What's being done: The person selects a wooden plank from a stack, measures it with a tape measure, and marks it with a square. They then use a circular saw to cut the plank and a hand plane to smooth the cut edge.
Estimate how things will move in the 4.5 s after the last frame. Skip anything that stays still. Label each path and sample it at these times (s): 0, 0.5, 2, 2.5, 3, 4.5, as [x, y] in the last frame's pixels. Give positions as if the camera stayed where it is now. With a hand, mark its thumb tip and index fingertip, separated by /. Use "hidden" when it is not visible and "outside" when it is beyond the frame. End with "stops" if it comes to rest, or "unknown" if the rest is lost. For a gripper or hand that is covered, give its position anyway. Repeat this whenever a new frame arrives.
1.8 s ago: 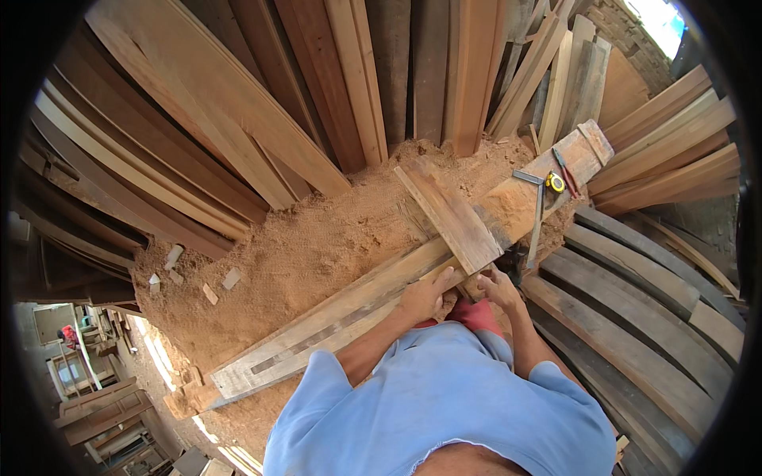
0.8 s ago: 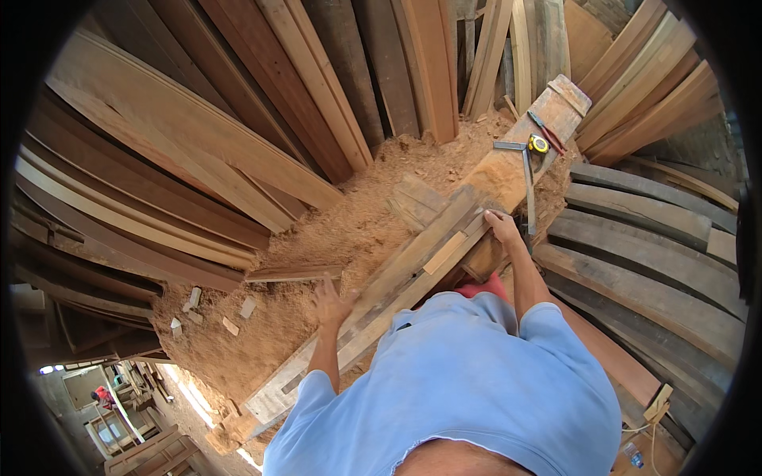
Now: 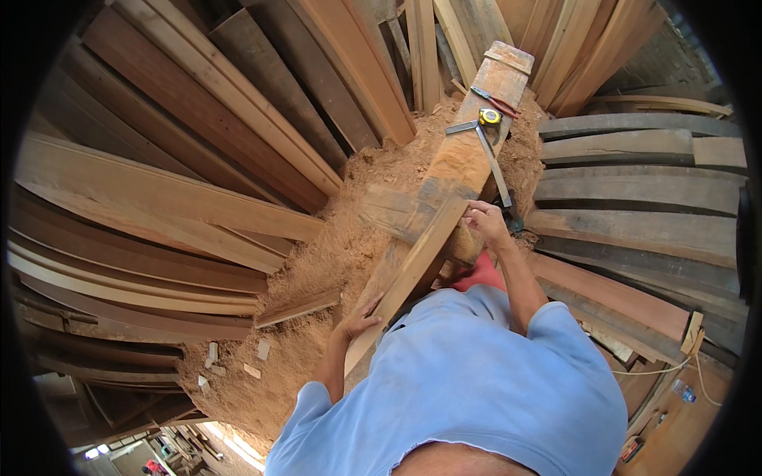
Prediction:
long wooden plank with a light patch: [399, 286] [389, 272] [381, 300] [377, 290] [379, 291] [387, 293]
left hand: [384, 322]/[381, 293] [375, 309]/[361, 290] [349, 360]/[345, 338] [349, 322]/[335, 325] [348, 310]/[343, 323] [355, 304]/[350, 314]
right hand: [471, 210]/[463, 203] [462, 211]/[463, 210] [448, 185]/[450, 187] [447, 187]/[451, 180] [444, 186]/[452, 182] [427, 177]/[420, 160]

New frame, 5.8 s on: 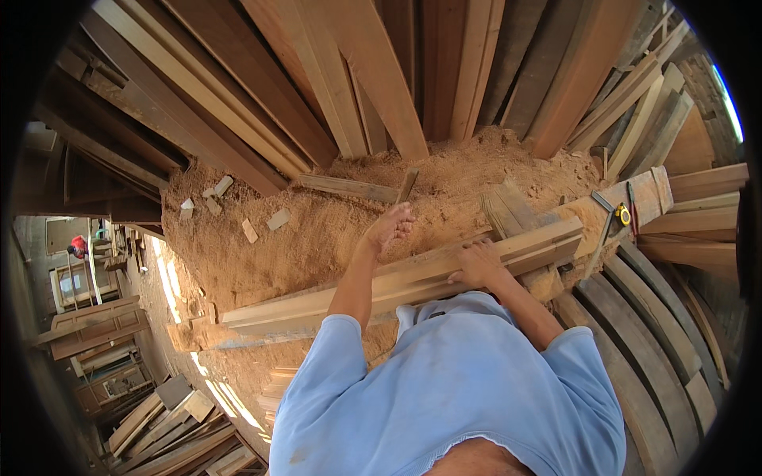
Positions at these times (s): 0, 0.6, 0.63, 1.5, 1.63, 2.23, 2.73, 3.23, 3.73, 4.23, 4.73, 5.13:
long wooden plank with a light patch: [405, 280] [431, 261] [432, 261] [442, 259] stops
metal try square: [604, 232] [604, 232] [604, 232] [600, 228] [599, 229] [591, 201] [547, 201] [547, 220] [548, 220] [548, 217] [572, 207] [594, 212]
left hand: [408, 217]/[409, 216] [384, 261]/[372, 263] [383, 262]/[372, 263] [450, 244]/[434, 212] [510, 250]/[513, 211] [555, 168]/[549, 177] [523, 180]/[521, 183] [521, 202]/[518, 203] [523, 202]/[520, 203] [523, 200]/[520, 202] [535, 195]/[533, 196] [560, 255]/[570, 244]
right hand: [450, 281]/[457, 257] [484, 244]/[488, 234] [494, 246]/[498, 240] [576, 267]/[583, 269] [576, 267]/[576, 270] [596, 253]/[598, 258] [602, 245]/[608, 239] [598, 252]/[598, 249] [591, 252]/[591, 249] [590, 252]/[587, 250] [584, 250]/[581, 249] [573, 247]/[571, 242]

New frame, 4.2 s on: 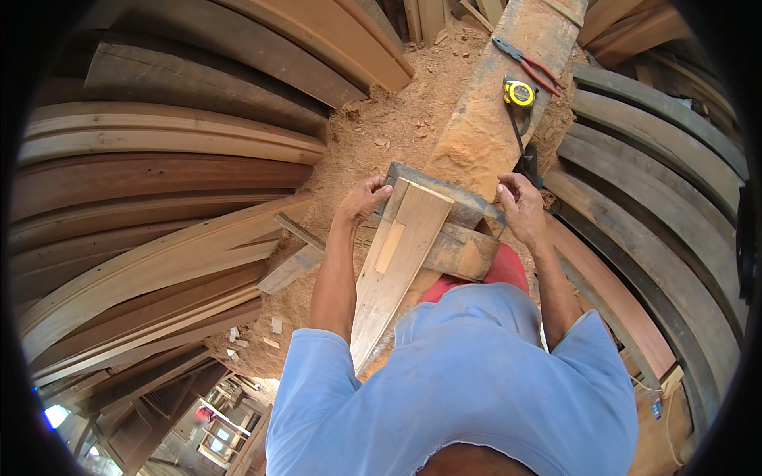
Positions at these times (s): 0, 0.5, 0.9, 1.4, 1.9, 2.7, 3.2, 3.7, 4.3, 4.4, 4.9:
long wooden plank with a light patch: [381, 281] [381, 281] [381, 281] [373, 276] [373, 277] [374, 279] [374, 268] [395, 278] [396, 280] [371, 283] [359, 291]
metal try square: [429, 183] [424, 180] [434, 193] [425, 180] [421, 180] [424, 180] [456, 157] [478, 162] [441, 178] [429, 180] [417, 179]
left hand: [393, 188]/[394, 190] [386, 191]/[387, 189] [443, 248]/[444, 232] [412, 225]/[386, 206] [417, 224]/[392, 205] [416, 224]/[392, 206] [440, 216]/[424, 183] [448, 219]/[453, 201] [404, 215]/[378, 201] [405, 226]/[377, 211] [416, 227]/[387, 210]
right hand: [501, 188]/[501, 180] [482, 205]/[484, 198] [442, 242]/[444, 228] [456, 211]/[456, 208] [454, 208]/[453, 205] [454, 208]/[453, 206] [480, 191]/[478, 187] [492, 195]/[489, 192] [461, 205]/[458, 204] [454, 206]/[451, 205] [459, 204]/[457, 203]

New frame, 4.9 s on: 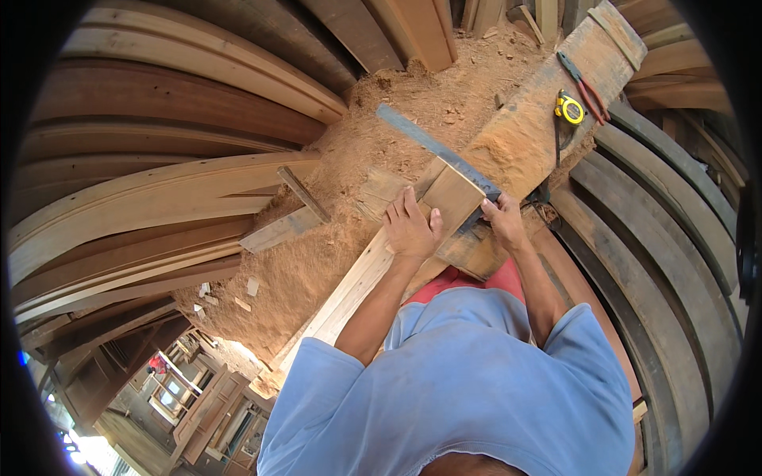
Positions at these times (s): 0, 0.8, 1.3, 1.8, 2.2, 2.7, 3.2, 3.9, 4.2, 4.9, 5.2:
metal try square: [457, 163] [458, 164] [458, 162] [460, 205] [419, 188] [452, 191] [457, 192] [456, 187] [457, 185] [458, 184] [466, 194]
left hand: [434, 212]/[409, 187] [434, 212]/[410, 186] [434, 212]/[409, 185] [448, 252]/[445, 227] [379, 199]/[385, 194] [412, 204]/[406, 182] [428, 217]/[432, 191] [446, 217]/[448, 190] [446, 216]/[449, 188] [451, 222]/[450, 188] [459, 226]/[449, 189]
right hand: [481, 199]/[478, 197] [483, 202]/[479, 197] [484, 200]/[481, 196] [433, 252]/[447, 235] [492, 208]/[502, 192] [494, 225]/[501, 226] [497, 232]/[503, 227] [473, 209]/[475, 194] [475, 206]/[477, 193] [475, 206]/[477, 194] [511, 195]/[514, 182]

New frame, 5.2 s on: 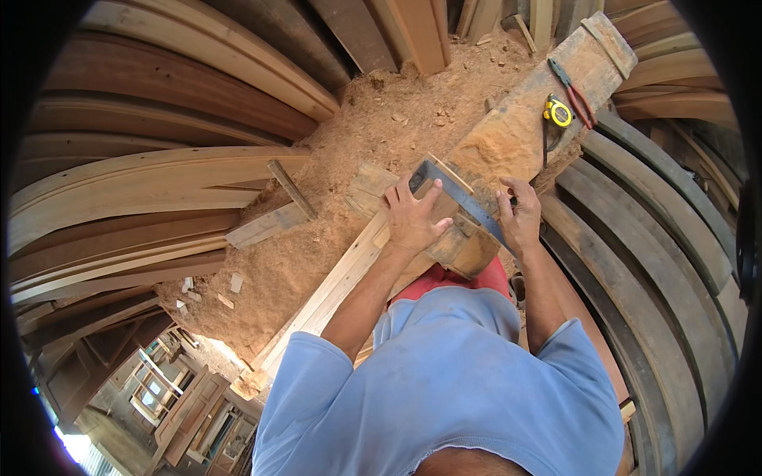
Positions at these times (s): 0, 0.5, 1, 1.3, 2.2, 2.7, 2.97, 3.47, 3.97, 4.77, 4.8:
yellow tape measure: [558, 113] [558, 113] [552, 115] [504, 159] stops
black pencil: [544, 144] [544, 144] [544, 144] [544, 144] [532, 134] [476, 196] [473, 199] [490, 197] [474, 179] [490, 195] [493, 198]
right hand: [499, 193]/[503, 181] [565, 148]/[568, 141] [545, 132]/[561, 108] [507, 173]/[512, 142] [531, 120]/[528, 113] [466, 206]/[473, 189] [463, 206]/[468, 190] [475, 190]/[475, 175] [469, 181]/[468, 177] [480, 194]/[478, 189] [484, 198]/[483, 193]

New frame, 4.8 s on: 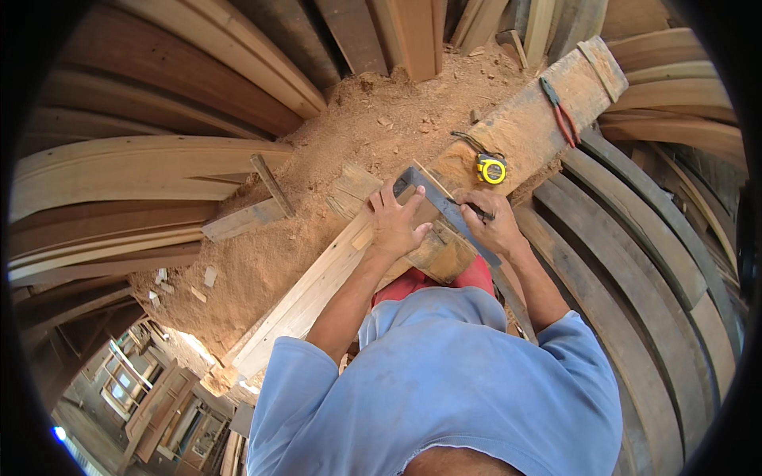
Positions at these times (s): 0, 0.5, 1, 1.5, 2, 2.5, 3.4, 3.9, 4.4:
long wooden plank with a light patch: [337, 267] [337, 267] [337, 267] [342, 252] [339, 252] [340, 251] [333, 271] stops
metal try square: [444, 203] [437, 206] [498, 258] [442, 164] [423, 164] [423, 163] [480, 220] [420, 203] [424, 193]
black pencil: [474, 208] [445, 230] [458, 216] [470, 204] [460, 202] [458, 200] [492, 233] [473, 212] [452, 212]
left hand: [426, 229]/[422, 193] [395, 205]/[394, 189] [435, 247]/[432, 207] [392, 218]/[376, 188] [393, 220]/[377, 189] [393, 219]/[378, 188] [433, 263]/[436, 218] [380, 204]/[383, 187] [392, 192]/[392, 177]
right hand: [465, 207]/[463, 202] [436, 240]/[437, 237] [496, 246]/[492, 243] [453, 208]/[452, 207] [442, 207]/[440, 204] [442, 207]/[440, 201] [452, 249]/[463, 237] [464, 222]/[469, 216] [442, 216]/[447, 199]

